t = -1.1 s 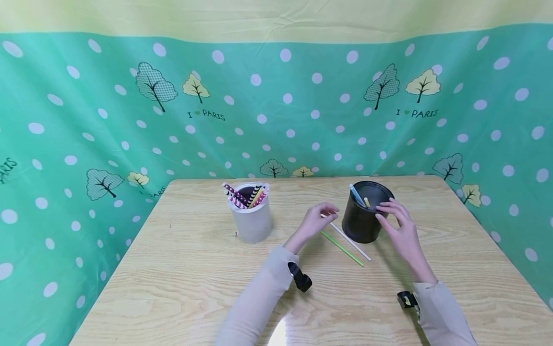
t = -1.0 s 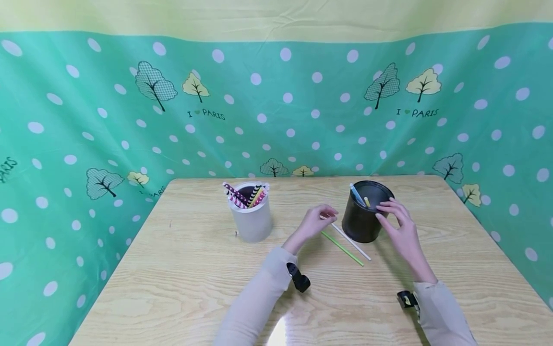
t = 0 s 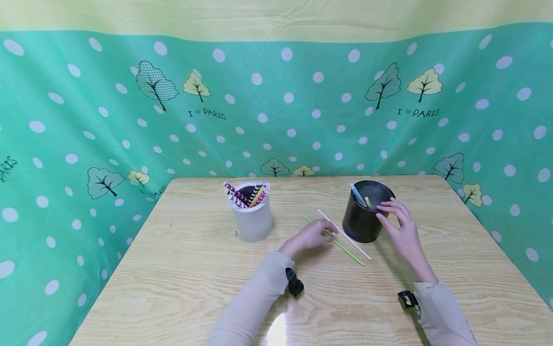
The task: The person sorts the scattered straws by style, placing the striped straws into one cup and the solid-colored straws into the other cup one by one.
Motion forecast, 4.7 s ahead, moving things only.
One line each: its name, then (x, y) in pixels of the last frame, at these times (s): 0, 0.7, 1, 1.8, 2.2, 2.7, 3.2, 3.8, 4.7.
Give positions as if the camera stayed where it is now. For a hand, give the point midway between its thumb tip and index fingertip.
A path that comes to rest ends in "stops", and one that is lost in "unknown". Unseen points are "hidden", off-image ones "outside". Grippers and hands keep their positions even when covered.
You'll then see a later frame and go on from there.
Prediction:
solid green straw: (334, 241) (334, 242) (334, 241) (331, 242) (332, 242) (334, 236) (338, 231) (339, 220) (341, 199)
left hand: (334, 238) (333, 243) (332, 245) (331, 247) (332, 247) (334, 240) (336, 233) (335, 224) (340, 202)

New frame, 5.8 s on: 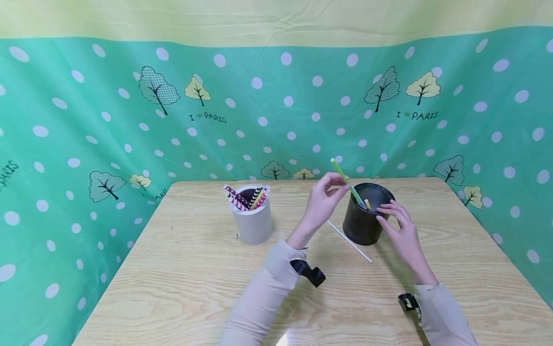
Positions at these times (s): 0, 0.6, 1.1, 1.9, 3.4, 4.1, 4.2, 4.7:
solid green straw: (348, 184) (352, 187) (354, 191) (373, 206) stops
left hand: (347, 184) (351, 188) (353, 191) (348, 202) (340, 232) (339, 236) (339, 237) (336, 241)

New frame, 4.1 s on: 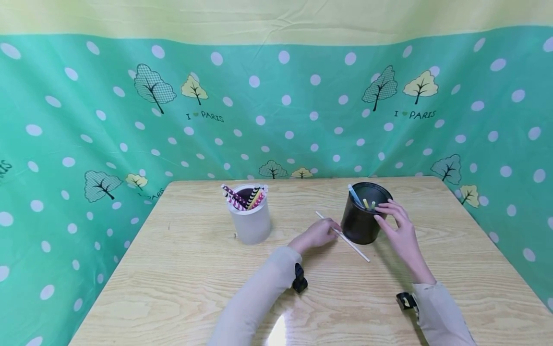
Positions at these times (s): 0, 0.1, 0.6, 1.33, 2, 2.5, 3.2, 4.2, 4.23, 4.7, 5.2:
solid white straw: (342, 236) (341, 236) (336, 241) (335, 241) (333, 242) (334, 241) (333, 241) (340, 226) (340, 225) (344, 214) (348, 207)
left hand: (337, 235) (337, 236) (334, 241) (333, 244) (331, 244) (332, 243) (333, 244) (337, 228) (337, 227) (341, 218) (346, 210)

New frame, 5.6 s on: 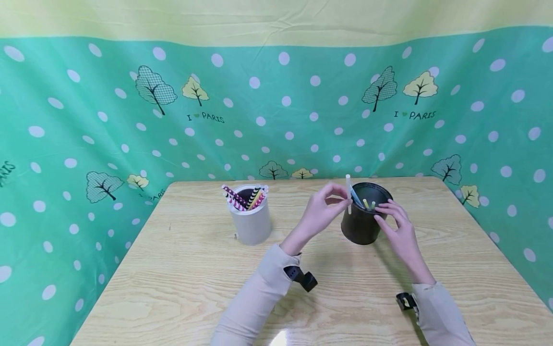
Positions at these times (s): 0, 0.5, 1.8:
solid white straw: (349, 195) (351, 187) (362, 200)

